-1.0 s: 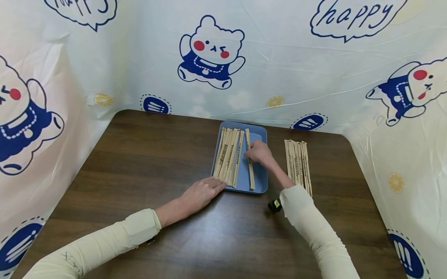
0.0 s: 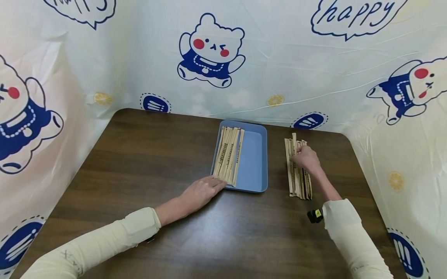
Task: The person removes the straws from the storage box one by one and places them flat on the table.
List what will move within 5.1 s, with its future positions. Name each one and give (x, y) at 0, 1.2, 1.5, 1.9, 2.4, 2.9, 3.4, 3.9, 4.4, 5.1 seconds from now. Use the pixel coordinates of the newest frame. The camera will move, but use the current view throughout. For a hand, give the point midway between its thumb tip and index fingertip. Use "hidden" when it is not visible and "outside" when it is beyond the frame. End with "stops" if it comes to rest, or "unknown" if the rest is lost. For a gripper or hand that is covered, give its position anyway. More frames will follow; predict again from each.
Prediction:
paper-wrapped straw: (297, 164) (307, 169) stops
right hand: (289, 159) (299, 165) (301, 165) (302, 164) (283, 151) (261, 146) (245, 146) (237, 150) (236, 153) (238, 154)

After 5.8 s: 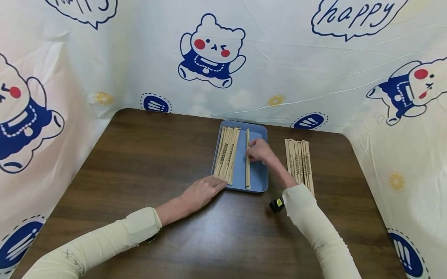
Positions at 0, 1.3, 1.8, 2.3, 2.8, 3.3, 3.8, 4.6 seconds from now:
paper-wrapped straw: (248, 158) (288, 166) stops
right hand: (243, 151) (284, 158) (282, 160) (282, 160) (279, 156) (260, 162) (249, 185) (251, 192)

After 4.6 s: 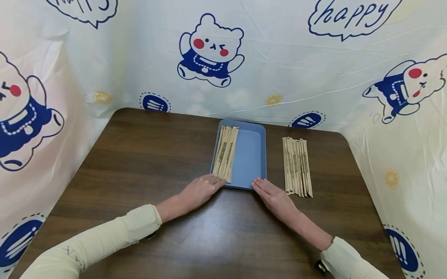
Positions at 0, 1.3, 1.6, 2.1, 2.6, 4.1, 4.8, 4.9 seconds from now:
paper-wrapped straw: hidden hidden hidden (236, 154) (239, 154) (238, 155) (231, 148) (227, 147)
left hand: (215, 185) (226, 151) (227, 150) (225, 149) (231, 148) (229, 144) (226, 136) (221, 135)

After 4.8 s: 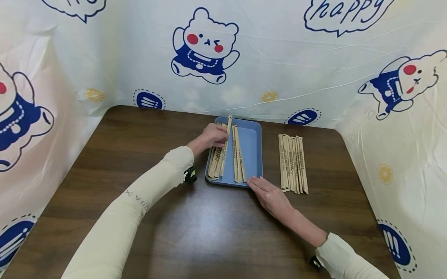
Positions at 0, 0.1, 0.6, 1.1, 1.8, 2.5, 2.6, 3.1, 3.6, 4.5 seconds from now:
paper-wrapped straw: (226, 146) (221, 145) (199, 148) (191, 151) stops
left hand: (221, 134) (217, 133) (194, 136) (188, 140) (185, 141) (193, 135) (198, 135) (219, 136) (225, 141) (225, 144)

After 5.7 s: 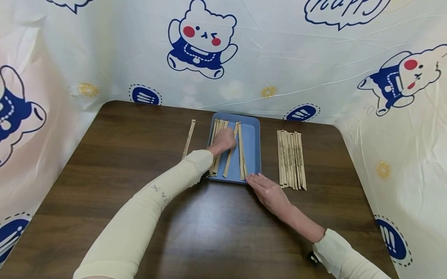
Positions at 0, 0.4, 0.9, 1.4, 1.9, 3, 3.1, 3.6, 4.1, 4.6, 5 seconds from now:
paper-wrapped straw: (231, 150) (231, 149) (224, 143) (214, 140) (201, 139) (182, 144) (182, 144) (182, 146) (186, 141) stops
paper-wrapped straw: (241, 151) (241, 151) (238, 147) (234, 145) (231, 145) stops
left hand: (224, 141) (223, 141) (217, 134) (209, 131) (201, 131) (177, 136) (177, 137) (178, 137) (194, 127) (213, 124) (217, 127)

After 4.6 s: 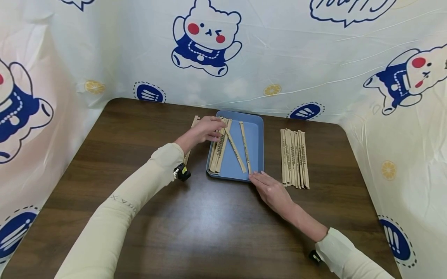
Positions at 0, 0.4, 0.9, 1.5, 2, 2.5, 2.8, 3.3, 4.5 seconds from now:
paper-wrapped straw: (233, 145) (233, 145) (233, 145) (236, 146) (230, 147) (227, 144) (226, 142) (220, 140) (184, 143)
left hand: (217, 122) (221, 125) (225, 128) (223, 133) (224, 132) (221, 132) (220, 129) (216, 126) (184, 128)

